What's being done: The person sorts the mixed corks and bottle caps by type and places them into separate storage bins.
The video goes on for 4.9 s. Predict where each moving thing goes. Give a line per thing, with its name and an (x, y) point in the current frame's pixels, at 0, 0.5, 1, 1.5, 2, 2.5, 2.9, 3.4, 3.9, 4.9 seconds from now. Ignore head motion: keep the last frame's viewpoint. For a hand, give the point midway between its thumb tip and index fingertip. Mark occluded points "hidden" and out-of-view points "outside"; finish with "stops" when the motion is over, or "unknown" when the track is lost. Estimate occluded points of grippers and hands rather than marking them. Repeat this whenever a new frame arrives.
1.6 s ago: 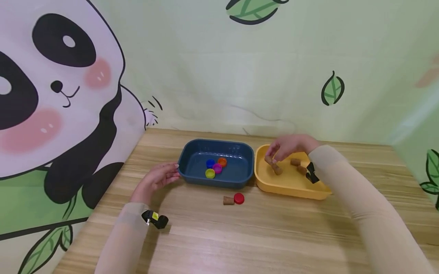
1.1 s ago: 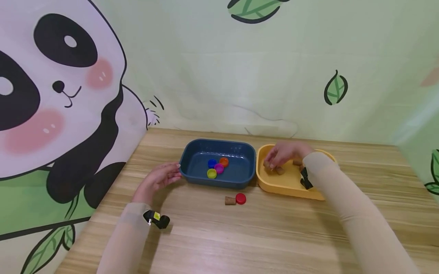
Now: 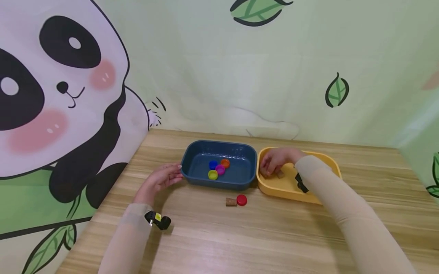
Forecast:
right hand: (258, 170) (259, 171) (261, 170) (266, 159) (276, 150) (280, 164) (275, 176) (258, 190) (245, 195) (237, 195)

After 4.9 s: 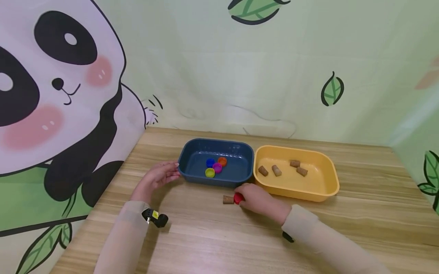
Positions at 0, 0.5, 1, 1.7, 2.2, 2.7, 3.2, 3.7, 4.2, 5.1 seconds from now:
red bottle cap: (238, 198) (238, 199) (241, 199) (246, 185) (243, 170) (237, 155) (231, 140) (226, 133) (219, 138) (213, 151)
right hand: (234, 193) (234, 195) (236, 195) (241, 183) (237, 170) (233, 155) (228, 141) (224, 135) (217, 139) (212, 150)

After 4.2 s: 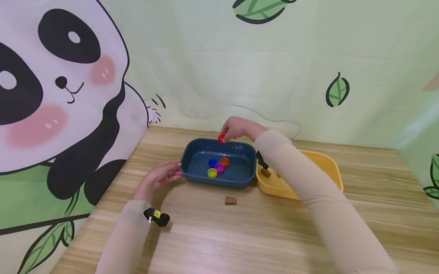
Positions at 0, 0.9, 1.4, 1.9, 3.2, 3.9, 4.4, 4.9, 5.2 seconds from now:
red bottle cap: (222, 139) (216, 151) (218, 154) (219, 156) stops
right hand: (220, 139) (214, 150) (218, 152) (218, 155) (218, 145) (226, 152) (236, 164) (236, 177) (233, 185)

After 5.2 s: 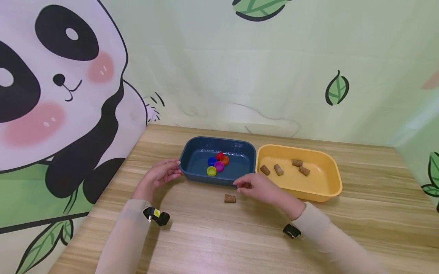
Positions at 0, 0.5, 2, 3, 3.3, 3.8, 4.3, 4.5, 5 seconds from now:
brown cork: (230, 199) (230, 199) (229, 198) (256, 201) (268, 200) (291, 196) (304, 183) (308, 174) (311, 153)
right hand: (233, 184) (232, 191) (227, 194) (251, 197) (263, 197) (285, 193) (297, 181) (301, 173) (304, 153)

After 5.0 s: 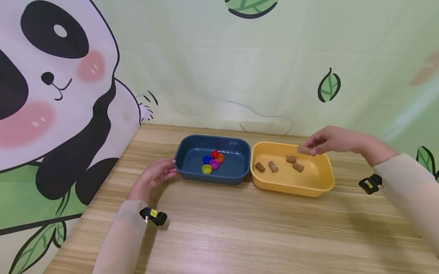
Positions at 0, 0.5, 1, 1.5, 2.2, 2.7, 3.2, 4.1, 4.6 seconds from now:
brown cork: (305, 150) (297, 145) (291, 155) (286, 162) (285, 166) stops
right hand: (298, 150) (291, 146) (285, 155) (280, 161) (279, 165) (279, 167) (279, 168) (283, 160) (295, 157)

